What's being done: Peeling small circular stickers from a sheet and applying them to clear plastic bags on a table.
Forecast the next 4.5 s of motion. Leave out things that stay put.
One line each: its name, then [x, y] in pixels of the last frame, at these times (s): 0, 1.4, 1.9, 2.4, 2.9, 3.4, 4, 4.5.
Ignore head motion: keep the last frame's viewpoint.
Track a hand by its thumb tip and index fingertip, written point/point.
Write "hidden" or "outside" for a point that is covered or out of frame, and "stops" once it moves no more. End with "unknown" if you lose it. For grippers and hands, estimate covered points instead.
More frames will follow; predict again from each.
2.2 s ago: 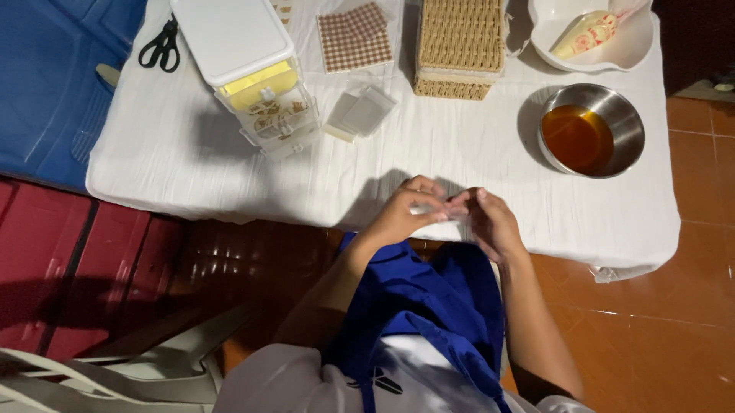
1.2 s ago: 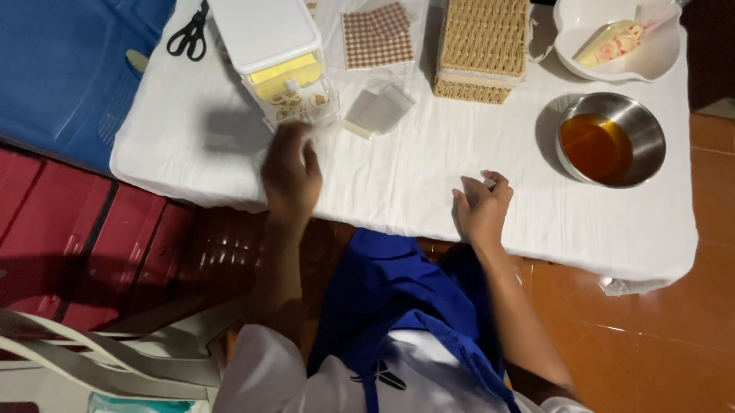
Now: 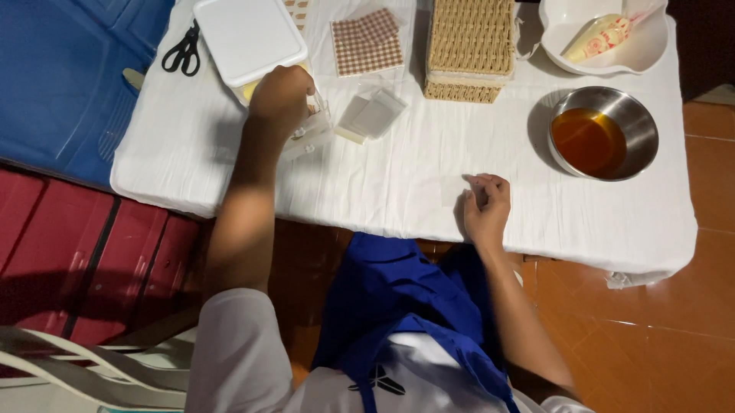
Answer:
round white and gold sticker: hidden hidden hidden [378, 138] [442, 186] [433, 187] [441, 196] [445, 206]
left hand: [300, 104]/[310, 93] [305, 110]/[315, 110] [306, 106]/[313, 109] [374, 138]/[370, 133] [441, 188]/[438, 188] [436, 189]/[444, 190] [446, 197]/[450, 184] [450, 205]/[461, 193]
right hand: [473, 191]/[469, 179] [471, 192]/[467, 179] [472, 192]/[467, 177] [468, 179]/[468, 176] [450, 185]/[453, 180] [447, 190]/[445, 191] [452, 197]/[450, 190] [453, 209]/[454, 207]

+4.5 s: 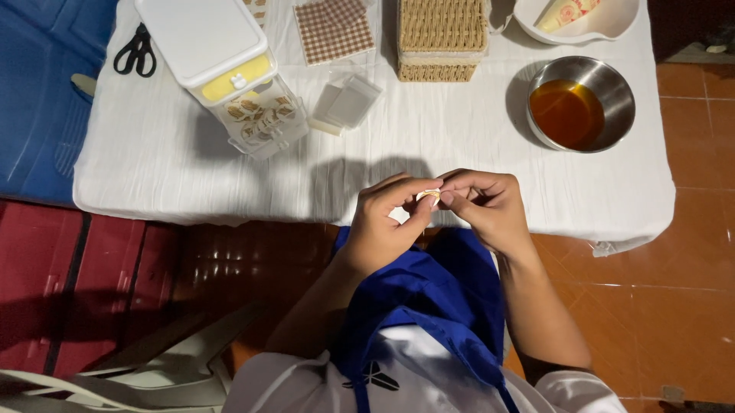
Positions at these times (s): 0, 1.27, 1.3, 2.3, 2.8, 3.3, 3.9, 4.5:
round white and gold sticker: [428, 196] [431, 201] [431, 201] [416, 200] [420, 189] [434, 187] [437, 186] [413, 179]
left hand: [433, 195]/[443, 182] [435, 199]/[445, 186] [435, 199]/[445, 187] [409, 197]/[412, 198] [412, 189]/[419, 192] [425, 197]/[433, 184] [429, 199]/[435, 185] [378, 176]/[379, 175]
right hand: [437, 198]/[438, 196] [440, 204]/[441, 206] [440, 204]/[441, 206] [417, 206]/[411, 198] [421, 194]/[416, 191] [432, 196]/[433, 191] [433, 194]/[436, 192] [410, 182]/[409, 183]

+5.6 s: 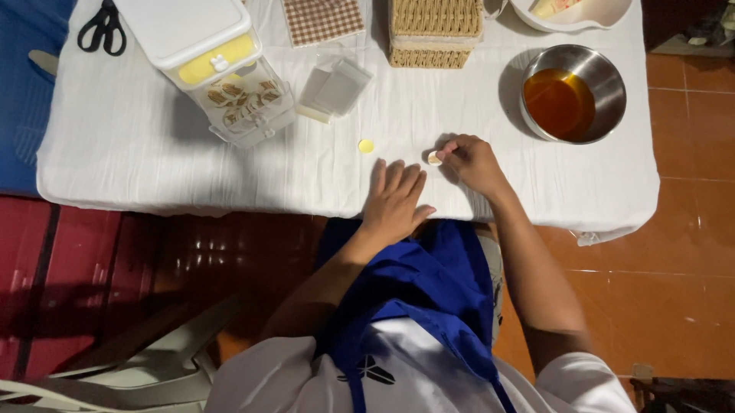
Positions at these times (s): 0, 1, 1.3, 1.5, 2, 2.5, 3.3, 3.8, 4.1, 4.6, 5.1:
small clear plastic bag: [423, 164] [424, 160] [424, 160] [427, 159] [427, 163] [425, 165] [295, 176] [265, 139] [258, 145] [258, 138] hidden
round white and gold sticker: [435, 157] [425, 159] [426, 158] [429, 158] [428, 161] [426, 164] [315, 186] [267, 131] [261, 134] [268, 136] hidden
round yellow sticker backing: [365, 146] [365, 146] [365, 146] [365, 146] [365, 146] [365, 146] [365, 146] [365, 146] [365, 146] [365, 146] [354, 164]
left hand: [436, 208]/[423, 172] [440, 205]/[421, 171] [443, 204]/[421, 174] [442, 205]/[421, 174] [434, 203]/[420, 172] [430, 210]/[419, 175] [312, 180]/[318, 192] [254, 130]/[262, 133] [261, 142]/[258, 154] [263, 143]/[259, 134] [268, 144]/[252, 131]
right hand: [438, 155]/[441, 152] [428, 154]/[434, 154] [426, 150]/[432, 152] [442, 152]/[436, 138] [435, 186]/[424, 154] [423, 197]/[429, 152] [374, 194]/[371, 162] [347, 207]/[355, 161] [348, 212]/[345, 171] [351, 213]/[344, 185] [354, 202]/[346, 173]

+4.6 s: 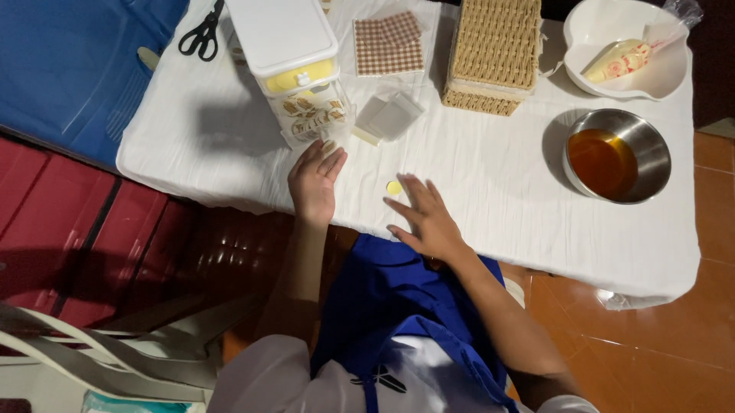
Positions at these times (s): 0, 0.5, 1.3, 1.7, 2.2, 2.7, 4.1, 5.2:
round yellow sticker backing: [393, 187] [396, 185] [402, 180] [418, 177] hidden hidden hidden hidden
small clear plastic bag: hidden hidden hidden hidden hidden hidden [386, 117] [400, 157]
left hand: [322, 151]/[320, 143] [322, 154]/[310, 141] [317, 163]/[317, 139] [307, 170]/[312, 166] [293, 130]/[255, 85] [288, 159]/[247, 116] [309, 166]/[313, 141] [388, 169]/[389, 159]
right hand: [387, 228]/[385, 202] [392, 219]/[389, 191] [398, 194]/[400, 191] [407, 186]/[415, 192] [355, 77]/[331, 45] [332, 69]/[340, 67] [391, 132]/[390, 126] [413, 175]/[402, 175]

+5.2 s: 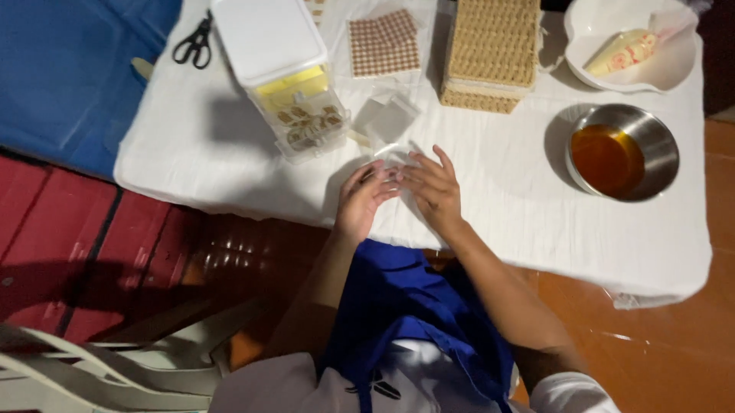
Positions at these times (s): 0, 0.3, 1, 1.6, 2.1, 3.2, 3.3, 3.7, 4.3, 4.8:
small clear plastic bag: [394, 161] [415, 172] [450, 187] [463, 186] [457, 193] [456, 196] [456, 196] [469, 180] [386, 126] hidden
left hand: [382, 173]/[383, 162] [408, 182]/[408, 176] [428, 182]/[424, 134] [402, 132]/[403, 130] [456, 176]/[455, 159] [416, 181]/[423, 161] [367, 144]/[374, 131] [331, 119]/[333, 117] [295, 152]/[298, 143] [305, 170]/[310, 163]
right hand: [406, 179]/[395, 179] [440, 190]/[425, 185] [459, 183]/[460, 174] [479, 183]/[484, 176] [475, 184]/[479, 180] [463, 186]/[464, 182] [461, 187]/[461, 183] [455, 185]/[468, 168] [385, 141]/[384, 133] [339, 135]/[335, 134]

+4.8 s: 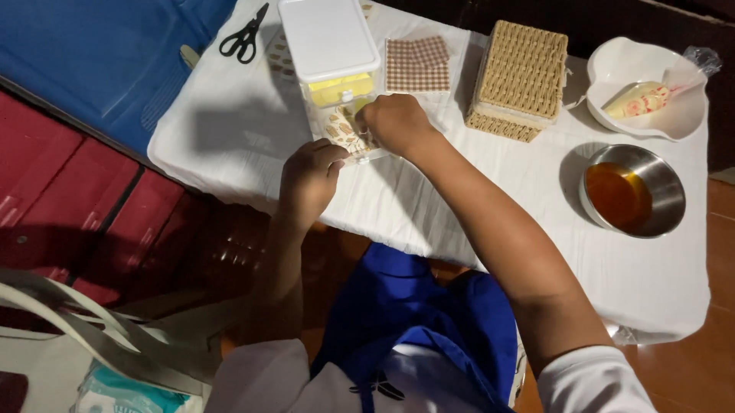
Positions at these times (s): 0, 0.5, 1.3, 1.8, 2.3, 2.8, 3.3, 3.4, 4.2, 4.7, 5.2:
round white and gold sticker: hidden hidden [360, 118] [408, 154] [446, 195] [472, 210] [476, 213] [477, 213] [480, 232] stops
left hand: [339, 165]/[346, 159] [342, 166]/[348, 160] [336, 161]/[341, 155] [331, 144]/[336, 130] [444, 194]/[446, 197] [471, 207]/[479, 207] [476, 206]/[485, 207] [478, 209]/[485, 208] [488, 229]/[497, 220] stops
right hand: [373, 137]/[369, 136] [355, 135]/[358, 129] [367, 124]/[361, 106] [415, 153]/[410, 130] [466, 193]/[469, 186] [477, 210]/[479, 208] [480, 218]/[479, 220] [481, 222]/[485, 221] [487, 240]/[489, 239] stops

